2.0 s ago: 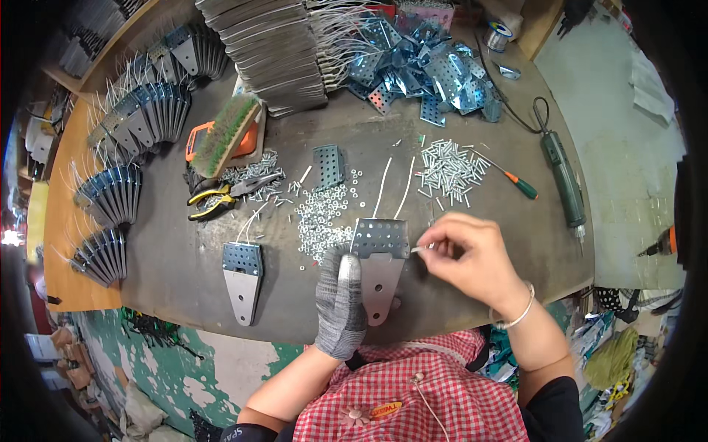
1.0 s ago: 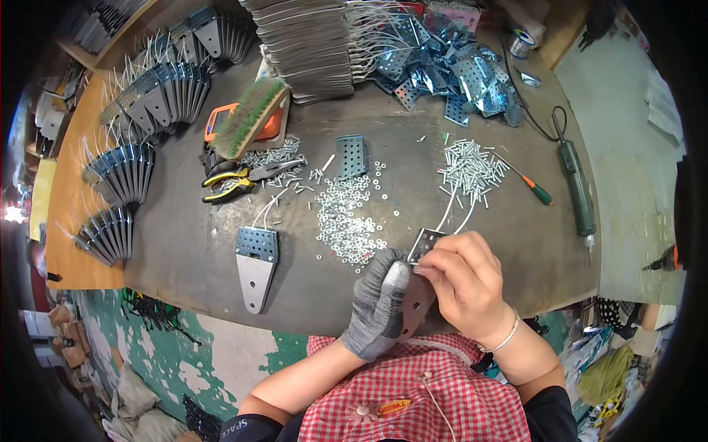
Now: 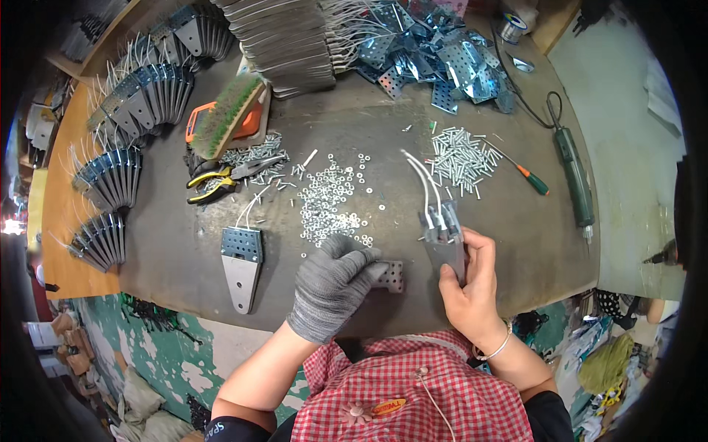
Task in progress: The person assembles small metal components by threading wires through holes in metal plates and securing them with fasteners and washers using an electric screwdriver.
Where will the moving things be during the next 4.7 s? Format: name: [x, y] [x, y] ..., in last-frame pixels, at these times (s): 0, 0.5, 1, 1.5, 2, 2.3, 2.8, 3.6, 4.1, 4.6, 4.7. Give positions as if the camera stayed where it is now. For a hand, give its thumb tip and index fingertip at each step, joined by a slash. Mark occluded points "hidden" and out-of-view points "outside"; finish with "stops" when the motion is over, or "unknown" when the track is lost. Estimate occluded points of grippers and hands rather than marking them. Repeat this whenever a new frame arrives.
grey tapered metal plate with white wires: [446, 252] [429, 272] [427, 272] [421, 274] [453, 249] [439, 250] [432, 264] stops
perforated blue metal cover: [387, 276] [423, 243] [422, 243] [410, 240] [448, 215] [429, 227] [418, 230] [417, 230] [420, 229] [419, 231] [414, 231]
green electric screwdriver: [575, 179] [575, 179] [575, 179] [575, 179] [575, 179] [575, 179] [573, 170] [529, 221] stops
left hand: [383, 269]/[380, 253] [401, 244]/[392, 237] [399, 243]/[391, 236] [387, 237]/[382, 225] [381, 214]/[378, 209] [412, 241]/[411, 230] [417, 269]/[437, 251] [415, 267]/[431, 246] [418, 268]/[435, 249] [423, 277]/[440, 257] [420, 276]/[436, 245]
right hand: [445, 270]/[457, 234] [434, 283]/[439, 245] [432, 280]/[438, 246] [430, 285]/[429, 246] [462, 262]/[466, 222] [436, 274]/[448, 239] [569, 185]/[586, 169] [552, 205]/[545, 184] stops

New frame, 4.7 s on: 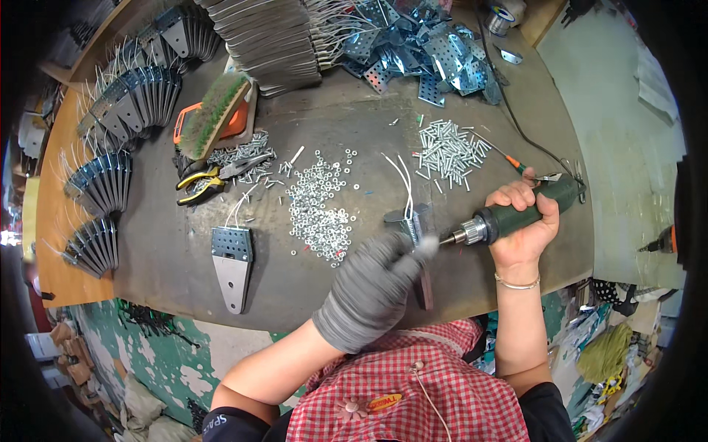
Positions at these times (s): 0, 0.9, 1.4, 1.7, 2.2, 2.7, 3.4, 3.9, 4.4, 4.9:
grey tapered metal plate with white wires: [421, 256] [411, 260] [403, 262] [405, 263] [408, 262] [403, 261] [402, 259] [402, 257] [398, 256] [399, 264]
perforated blue metal cover: [405, 224] [406, 297] [399, 299] [402, 299] [405, 298] [411, 298] [410, 297] [409, 297] [415, 290] [421, 282]
green electric screwdriver: [520, 212] [499, 220] [513, 246] [513, 249] [514, 245] [511, 242] [511, 241] [511, 240] [511, 237] [562, 146]
left hand: [412, 270]/[427, 238] [362, 280]/[362, 270] [387, 289]/[385, 276] [390, 289]/[386, 277] [396, 291]/[391, 275] [396, 292]/[394, 279] [398, 294]/[398, 276] [395, 292]/[403, 261] [390, 306]/[421, 281] [381, 277]/[402, 254]
right hand: [545, 199]/[535, 175] [526, 204]/[514, 176] [543, 231]/[534, 208] [542, 234]/[534, 209] [543, 229]/[535, 204] [541, 226]/[531, 205] [540, 225]/[530, 202] [540, 225]/[531, 202] [540, 221]/[532, 197] [556, 159]/[576, 138]

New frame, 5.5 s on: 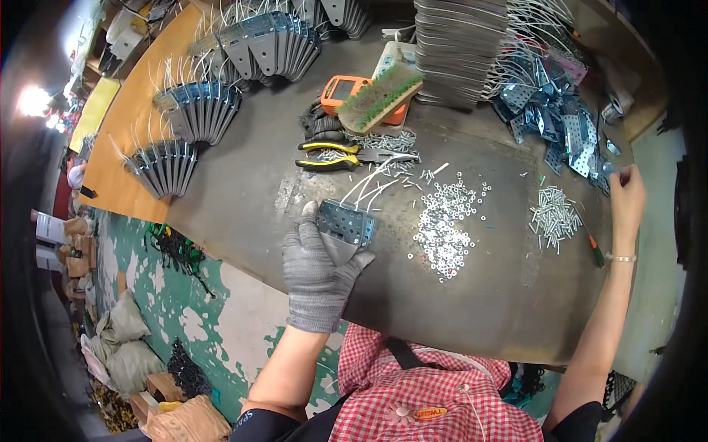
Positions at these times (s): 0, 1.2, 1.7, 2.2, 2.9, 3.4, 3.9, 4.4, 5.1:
grey tapered metal plate with white wires: hidden [490, 219] [457, 303] [463, 292] [478, 296] [492, 312] [531, 292] [523, 296] [504, 312]
perforated blue metal cover: hidden [519, 279] [468, 276] [475, 259] [491, 262] [515, 272] [540, 268] [531, 268] hidden
perforated blue metal cover: hidden hidden hidden hidden hidden hidden hidden [483, 315] [507, 282]
left hand: [363, 259]/[313, 202] [496, 239]/[505, 186] [443, 278]/[452, 271] [446, 267]/[453, 260] [459, 271]/[464, 278] [489, 285]/[490, 283] [518, 138]/[520, 131] [474, 310]/[492, 291] [488, 280]/[494, 262]
right hand: [618, 175]/[622, 176] [537, 281]/[547, 273] [543, 249]/[547, 247] [534, 237]/[535, 225] [509, 292]/[520, 279] [505, 300]/[523, 281] [526, 308]/[548, 277] [516, 309]/[537, 290] [507, 317]/[519, 292]

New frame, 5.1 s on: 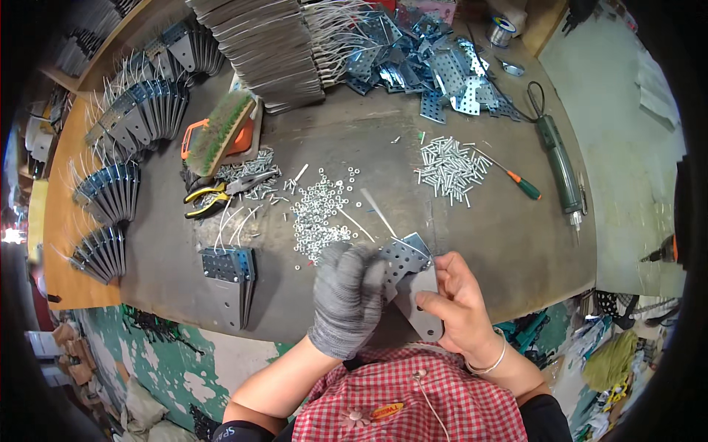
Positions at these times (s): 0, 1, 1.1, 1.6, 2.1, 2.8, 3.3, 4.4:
green electric screwdriver: [561, 167] [561, 167] [561, 167] [561, 167] [561, 167] [507, 224] [504, 229] [506, 231]
grey tapered metal plate with white wires: [416, 292] [434, 272] [436, 273] [421, 267] [399, 285] [408, 283] stops
perforated blue metal cover: [400, 263] [425, 238] [427, 240] [406, 246] [384, 252] [395, 249] stops
left hand: [380, 268]/[375, 249] [354, 243]/[354, 231] [353, 242]/[352, 234] [384, 264]/[384, 255] [383, 290]/[397, 265] [394, 289]/[410, 265] [394, 288]/[408, 267] [392, 289]/[399, 274]
right hand: [420, 296]/[427, 266] [438, 280]/[440, 249] [441, 279]/[446, 249] [418, 287]/[428, 259] [523, 196]/[534, 173] [537, 201]/[525, 181] [534, 206]/[522, 186] [532, 208]/[521, 192]

